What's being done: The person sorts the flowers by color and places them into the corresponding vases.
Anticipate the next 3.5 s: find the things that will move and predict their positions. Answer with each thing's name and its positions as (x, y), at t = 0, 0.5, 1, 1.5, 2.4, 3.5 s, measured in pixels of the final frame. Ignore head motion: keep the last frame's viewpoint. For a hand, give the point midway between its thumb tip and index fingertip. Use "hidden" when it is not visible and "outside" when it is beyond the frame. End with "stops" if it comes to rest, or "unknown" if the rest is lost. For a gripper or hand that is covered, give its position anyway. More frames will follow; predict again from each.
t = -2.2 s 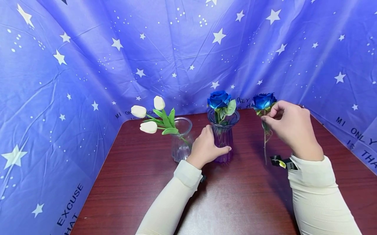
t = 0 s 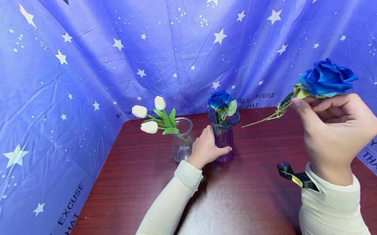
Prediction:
blue rose: (315, 87) (327, 74) (301, 74) (273, 81) (248, 95) (235, 107)
right hand: (313, 105) (321, 95) (298, 92) (275, 95) (251, 108) (251, 111)

